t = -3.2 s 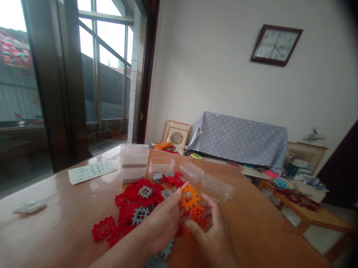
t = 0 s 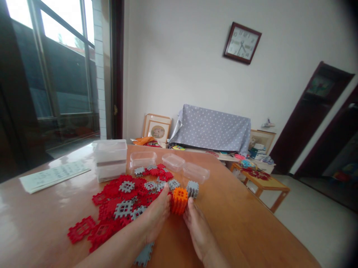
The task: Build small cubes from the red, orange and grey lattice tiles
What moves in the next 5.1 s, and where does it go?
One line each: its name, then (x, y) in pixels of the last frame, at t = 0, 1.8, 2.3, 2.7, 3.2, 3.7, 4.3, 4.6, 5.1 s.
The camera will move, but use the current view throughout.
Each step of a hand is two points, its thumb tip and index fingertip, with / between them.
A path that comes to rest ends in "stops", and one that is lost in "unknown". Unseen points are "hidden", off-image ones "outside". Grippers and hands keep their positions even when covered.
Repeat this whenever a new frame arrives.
grey tile: (174, 184) (174, 184) (174, 184) (174, 184) (174, 184) (174, 184) (174, 184) (173, 185) (168, 191)

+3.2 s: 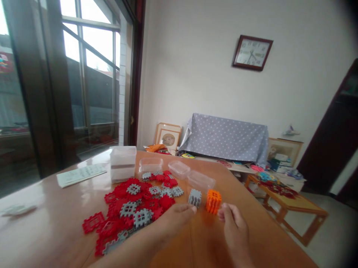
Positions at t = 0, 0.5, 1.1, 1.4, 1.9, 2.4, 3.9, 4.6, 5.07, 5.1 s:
grey tile: (176, 191) (176, 191) (176, 191) (177, 191) (172, 198) (170, 204) (155, 212) stops
red tile: hidden hidden hidden hidden hidden hidden (149, 191) (152, 197) (157, 186) (158, 186)
left hand: (195, 208)/(198, 214) (156, 234)/(166, 203) (148, 213)/(156, 198) (147, 206)/(155, 198) (147, 206)/(153, 200) (149, 208)/(154, 200) (146, 193)/(150, 193) (153, 198)/(158, 195) (153, 185)/(158, 187) (153, 185)/(158, 187)
right hand: (226, 205)/(221, 209) (173, 199)/(173, 196) (160, 204)/(159, 191) (166, 199)/(166, 188) (174, 194)/(175, 185) (167, 204)/(168, 197) (155, 204)/(155, 202) (159, 203)/(157, 202) (160, 199)/(168, 184) (161, 199)/(168, 185)

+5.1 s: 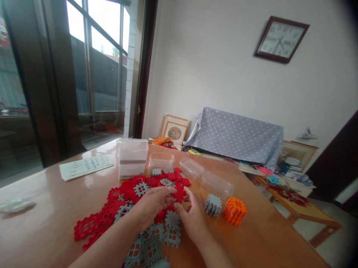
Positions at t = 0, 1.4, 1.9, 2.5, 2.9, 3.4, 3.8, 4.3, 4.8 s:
red tile: (180, 194) (186, 200) (182, 197) (182, 198) (183, 200) (183, 201) hidden hidden hidden
red tile: hidden hidden (182, 183) (181, 181) (179, 181) (178, 181) (176, 181) (171, 181) (163, 182)
left hand: (172, 189)/(177, 192) (153, 177)/(152, 181) (160, 189)/(160, 193) (162, 189)/(162, 193) (162, 189)/(162, 193) (161, 188)/(161, 192) (162, 188)/(162, 192) (161, 185)/(161, 187) (164, 186)/(162, 188)
right hand: (177, 204)/(185, 188) (186, 208)/(186, 201) (183, 199)/(181, 190) (182, 184)/(183, 182) (181, 184)/(182, 180) (179, 184)/(179, 180) (176, 184)/(178, 182) (174, 184)/(176, 178) (168, 195)/(173, 178)

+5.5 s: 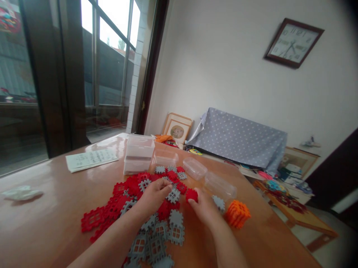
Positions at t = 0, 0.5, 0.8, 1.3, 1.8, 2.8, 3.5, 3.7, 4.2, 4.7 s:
red tile: (192, 195) (191, 198) (191, 198) (190, 198) (190, 199) (184, 197) stops
red tile: hidden hidden hidden hidden hidden (170, 178) (166, 177) (162, 179) (164, 180) (182, 185)
left hand: (174, 186)/(172, 190) (175, 186)/(172, 191) (176, 187)/(173, 192) (174, 187)/(172, 192) (175, 187)/(172, 191) (164, 177)/(163, 179) (164, 178)/(162, 176) (161, 178)/(160, 176) (162, 177)/(161, 181) (170, 178)/(170, 182)
right hand: (191, 199)/(192, 193) (191, 203)/(190, 198) (191, 204)/(189, 192) (193, 205)/(185, 193) (195, 207)/(186, 192) (171, 177)/(173, 171) (166, 183)/(169, 172) (163, 188)/(166, 173) (166, 190)/(163, 172) (180, 193)/(181, 184)

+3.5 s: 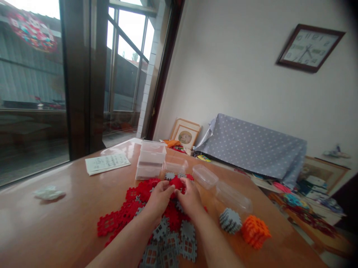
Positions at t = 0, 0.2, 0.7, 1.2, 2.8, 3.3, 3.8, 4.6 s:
red tile: (177, 184) (174, 186) (177, 188) (195, 193) hidden hidden hidden hidden
red tile: hidden hidden hidden hidden hidden hidden (185, 179) (184, 171)
left hand: (176, 186)/(173, 183) (173, 185)/(171, 183) (175, 185)/(174, 188) (183, 187)/(183, 190) (171, 180)/(170, 183) (172, 182)/(171, 185) stops
right hand: (177, 190)/(180, 179) (174, 195)/(178, 180) (178, 199)/(176, 179) (193, 202)/(193, 193) (179, 175)/(180, 172) (182, 175)/(183, 172) (184, 172)/(186, 169) (187, 169)/(186, 166)

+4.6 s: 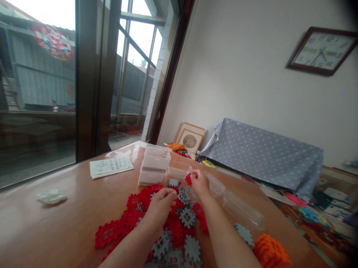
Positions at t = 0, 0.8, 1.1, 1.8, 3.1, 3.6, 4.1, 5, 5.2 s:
red tile: (189, 179) (186, 195) (195, 206) (214, 225) (209, 223) (210, 223) (212, 225) (210, 224) (213, 229)
left hand: (178, 193)/(177, 196) (184, 197)/(181, 201) (193, 207)/(189, 209) (211, 229)/(209, 225) unknown
right hand: (192, 176)/(191, 173) (199, 197)/(198, 191) (214, 218)/(212, 208) (213, 232)/(213, 210) (215, 236)/(215, 210) (215, 232)/(220, 210) (218, 226)/(221, 207) (218, 227)/(225, 208) (219, 228)/(226, 206)

